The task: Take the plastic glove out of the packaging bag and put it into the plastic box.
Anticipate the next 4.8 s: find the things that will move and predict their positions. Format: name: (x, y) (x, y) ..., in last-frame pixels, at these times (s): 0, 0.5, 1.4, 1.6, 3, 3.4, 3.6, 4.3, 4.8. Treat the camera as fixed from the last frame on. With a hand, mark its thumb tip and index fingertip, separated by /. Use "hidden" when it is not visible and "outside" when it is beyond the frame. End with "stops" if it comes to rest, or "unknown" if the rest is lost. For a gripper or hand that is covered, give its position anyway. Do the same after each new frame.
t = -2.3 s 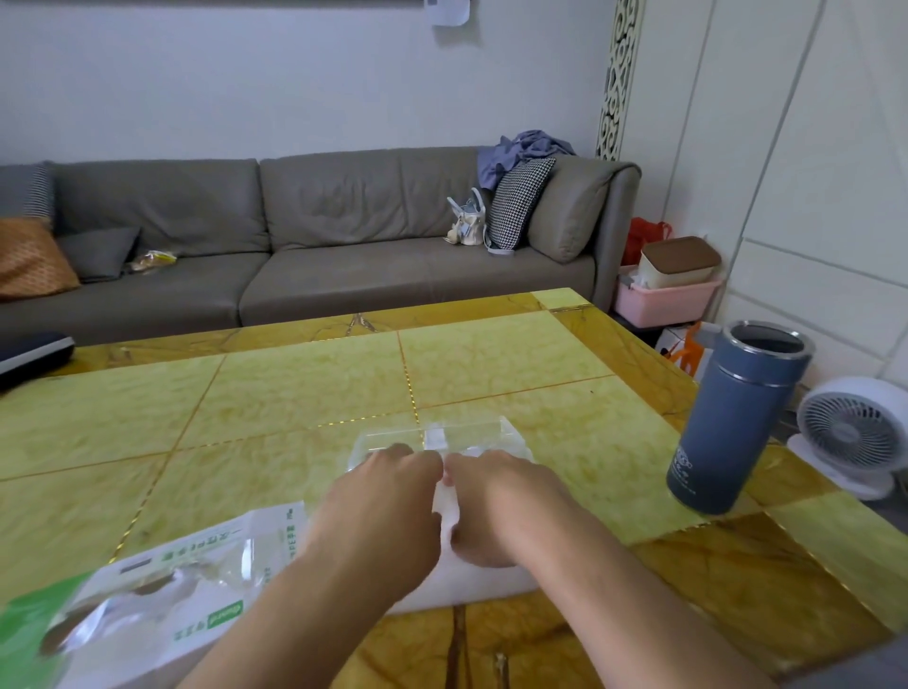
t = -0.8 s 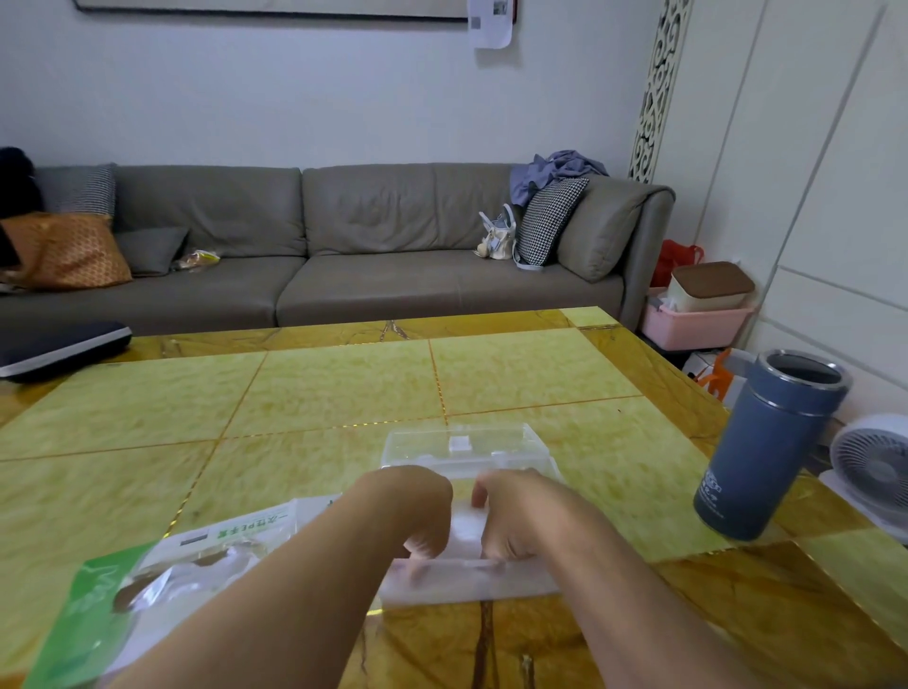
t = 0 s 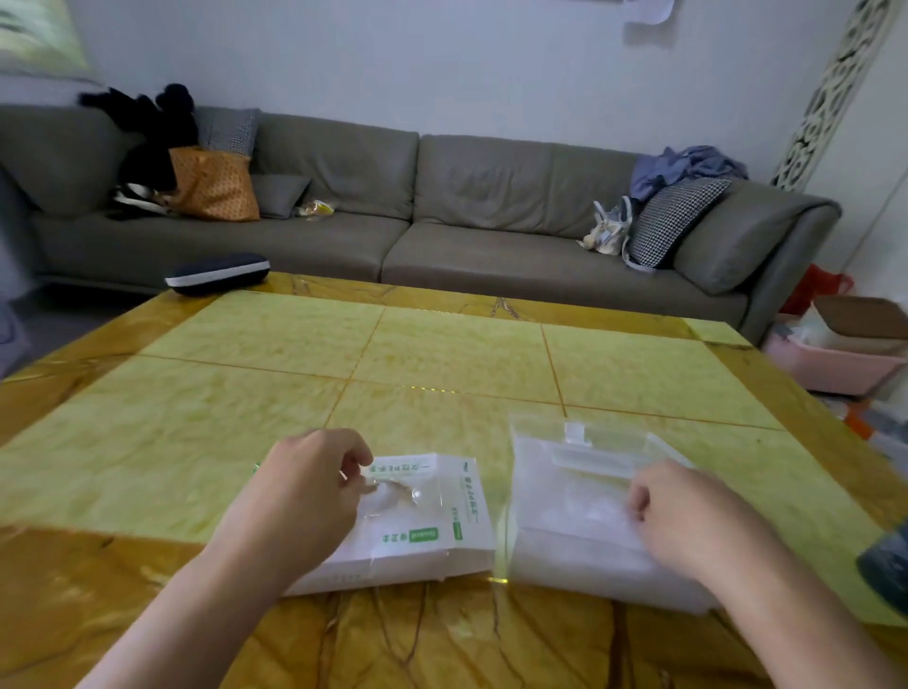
green and white glove packaging bag: (372, 523) (372, 523) (352, 527) (376, 507) stops
clear plastic glove: (376, 493) (373, 495) (312, 390) (370, 410) (524, 423) (603, 465) (633, 484) (652, 517) (628, 522)
left hand: (362, 467)/(371, 460) (358, 462)/(369, 473) (326, 394)/(332, 407) (392, 419)/(391, 428) (463, 449)/(473, 433) (561, 432)/(560, 410) (634, 477)/(632, 454) (636, 554)/(606, 488) (629, 551)/(609, 510)
right hand: (652, 520)/(644, 531) (558, 468)/(528, 426) (410, 574)/(375, 529) (425, 525)/(399, 481) (617, 432)/(608, 431) (685, 450)/(702, 474) (676, 459)/(687, 478) (723, 493)/(722, 464) (639, 528)/(637, 501)

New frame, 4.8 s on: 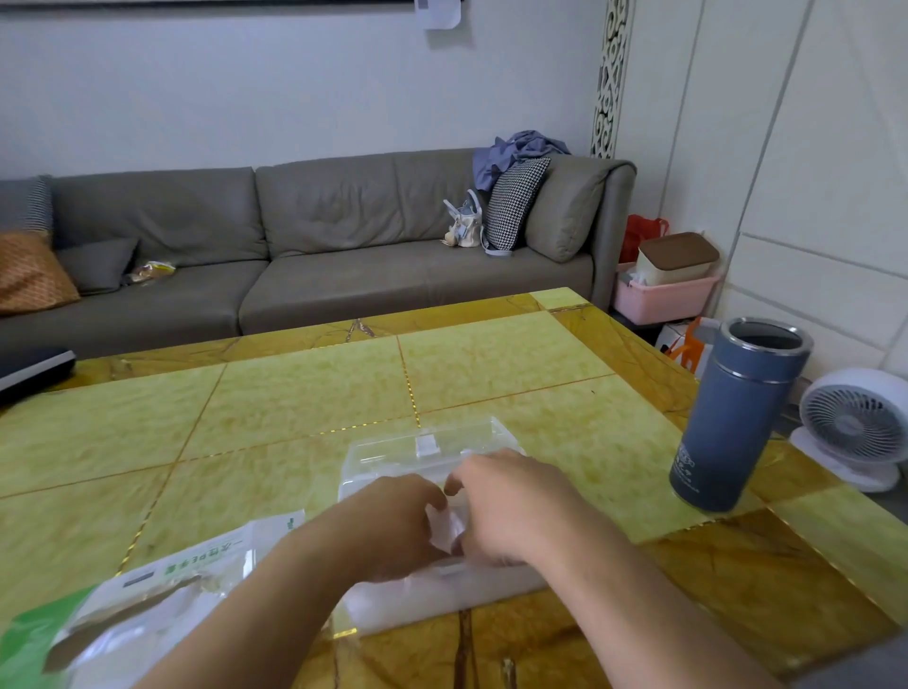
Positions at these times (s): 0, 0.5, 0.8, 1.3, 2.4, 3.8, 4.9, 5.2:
green and white glove packaging bag: (153, 611) (153, 611) (153, 611) (153, 611) (123, 641) (102, 671) (16, 653) (16, 653)
clear plastic glove: (447, 526) (459, 559) (443, 537) (442, 550) (424, 526) stops
clear plastic glove: hidden hidden hidden hidden hidden (98, 549) (195, 524) (218, 517)
left hand: (456, 554)/(445, 515) (432, 489)/(460, 475) (418, 528)/(416, 513) (397, 540)/(400, 555) (164, 607)/(151, 618) (55, 508)/(116, 520) (129, 547)/(152, 532) (112, 554)/(133, 548)
right hand: (451, 531)/(458, 500) (458, 564)/(460, 519) (460, 558)/(454, 514) (484, 549)/(468, 512) (235, 652)/(211, 617) (225, 662)/(196, 622) (249, 515)/(263, 473) (273, 478)/(300, 428)

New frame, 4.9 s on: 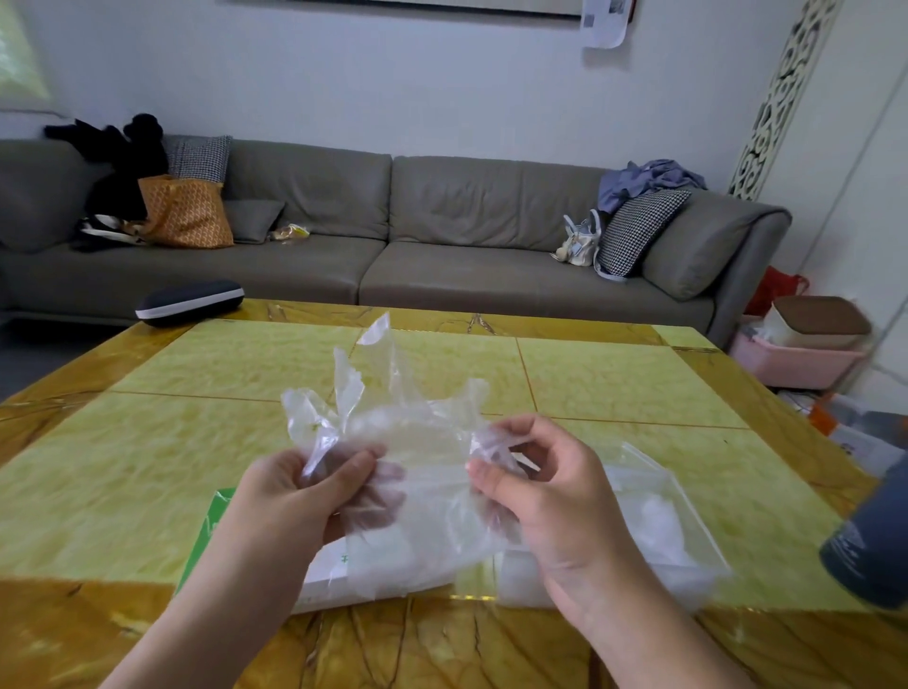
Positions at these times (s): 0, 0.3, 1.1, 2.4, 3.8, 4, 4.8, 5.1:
clear plastic glove: (418, 462) (432, 461) (600, 464) (593, 523) (591, 545) (602, 537) (563, 513) (563, 513)
clear plastic glove: hidden (326, 453) (289, 516) (289, 516) (289, 516) (289, 516) (283, 529) (282, 539)
left hand: (365, 464)/(376, 458) (346, 467)/(357, 466) (416, 459)/(442, 434) (602, 557)/(598, 508) (558, 531)/(548, 529) (557, 526)/(573, 540) (304, 497)/(265, 485) (317, 502)/(278, 514)
right hand: (466, 467)/(485, 434) (490, 441)/(511, 403) (676, 465)/(665, 433) (629, 555)/(605, 504) (626, 564)/(590, 507) (647, 535)/(612, 509) (622, 489)/(613, 499) (598, 468)/(582, 481)

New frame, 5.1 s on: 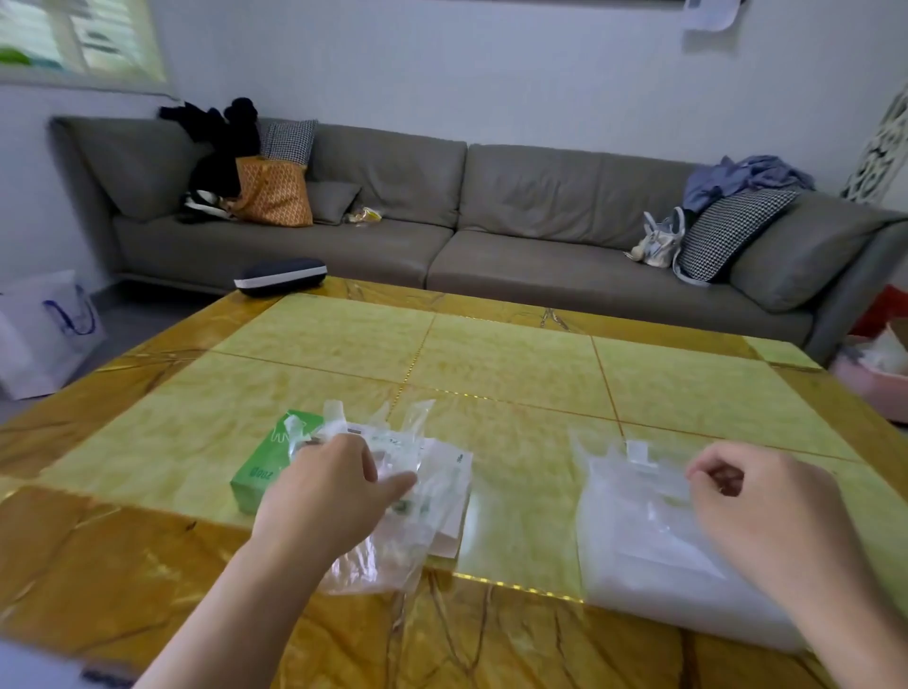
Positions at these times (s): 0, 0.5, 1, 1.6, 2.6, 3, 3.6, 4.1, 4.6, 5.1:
green and white glove packaging bag: (355, 483) (355, 483) (355, 483) (355, 483) (355, 483) (355, 483) (355, 483) (355, 483) (378, 496) (413, 520)
clear plastic glove: (380, 509) (490, 438) (751, 479) (752, 530) (733, 581) (705, 553) (703, 558) (677, 523) stops
left hand: (409, 478)/(373, 484) (468, 399)/(469, 431) (787, 478)/(805, 455) (714, 567)/(675, 518) (697, 525)/(695, 520) (647, 543)/(637, 509) (631, 534)/(633, 512) (554, 444)/(567, 420) (362, 473)/(374, 483) (403, 438)/(415, 451)
right hand: (708, 483)/(692, 495) (620, 472)/(589, 482) (771, 462)/(760, 492) (831, 516)/(824, 461) (709, 567)/(684, 540) (716, 581)/(688, 524) (738, 565)/(693, 513) (710, 510)/(655, 454) (449, 570)/(411, 495) (489, 637)/(447, 579)

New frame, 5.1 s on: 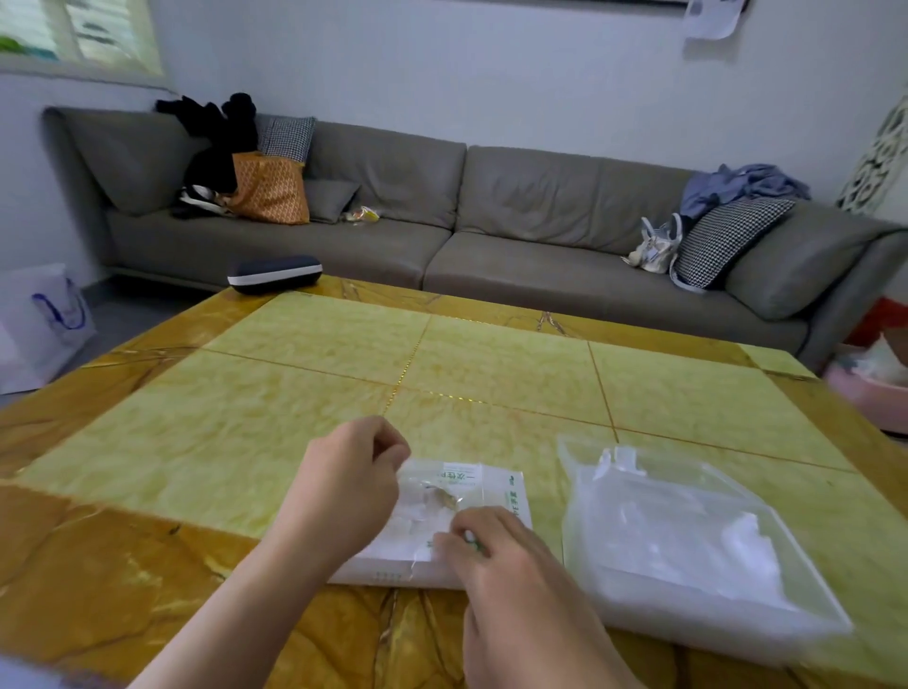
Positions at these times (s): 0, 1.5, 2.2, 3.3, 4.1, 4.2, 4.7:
green and white glove packaging bag: (404, 526) (379, 511) stops
clear plastic glove: (404, 490) (550, 489) (552, 468) (750, 549) (713, 564) (697, 565) (697, 567)
left hand: (396, 443)/(407, 456) (519, 516)/(513, 514) (500, 464)/(510, 449) (703, 583)/(678, 531) (658, 564)/(668, 553) (643, 566)/(637, 545) (642, 565)/(630, 507)
right hand: (480, 650)/(438, 589) (578, 471)/(585, 509) (605, 483)/(594, 510) (816, 547)/(788, 507) (686, 594)/(679, 565) (683, 608)/(665, 545) (706, 605)/(659, 527)

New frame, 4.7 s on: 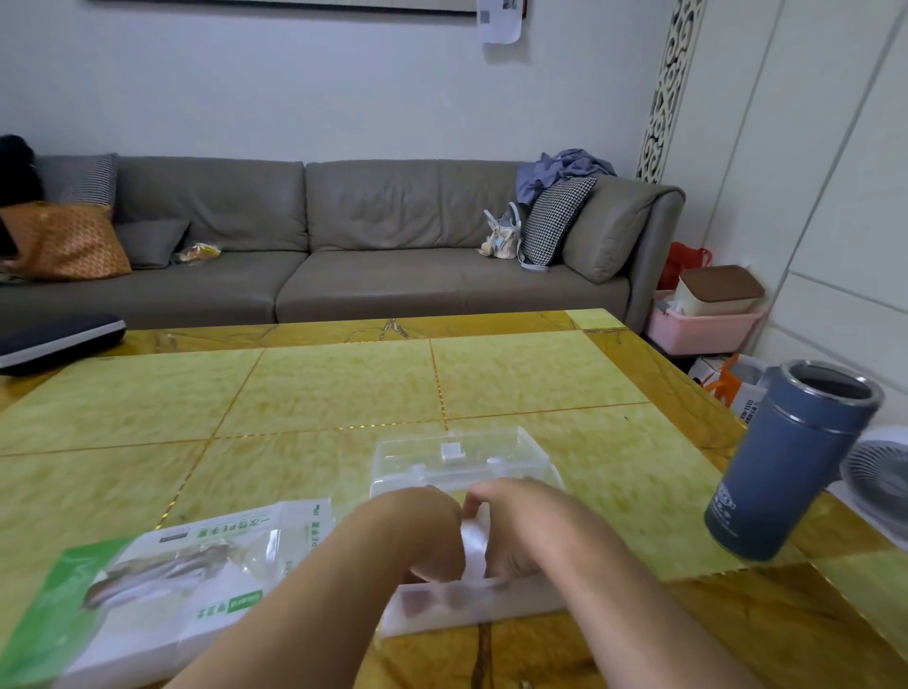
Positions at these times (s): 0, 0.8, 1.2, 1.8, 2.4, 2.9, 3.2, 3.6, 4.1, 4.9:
green and white glove packaging bag: (173, 590) (173, 590) (203, 591) (197, 597) (162, 597) stops
clear plastic glove: (474, 543) (418, 535) (418, 535) (418, 535) (418, 535) (418, 535) hidden hidden hidden hidden
clear plastic glove: hidden hidden hidden (175, 569) (87, 554) (240, 511) (284, 458) (402, 457) (488, 500) (464, 522)
left hand: (429, 558)/(433, 500) (372, 498)/(399, 482) (159, 566)/(160, 581) (165, 551)/(153, 560) (42, 461)/(92, 481) (227, 522)/(229, 525) (263, 509)/(272, 513) (400, 568)/(393, 583) (466, 523)/(470, 470) (462, 526)/(451, 487)
right hand: (495, 574)/(462, 510) (506, 504)/(471, 482) (251, 670)/(191, 583) (246, 664)/(184, 605) (209, 642)/(180, 580) (288, 490)/(289, 466) (334, 484)/(340, 499) (496, 419)/(491, 429) (524, 470)/(515, 453) (484, 546)/(454, 492)

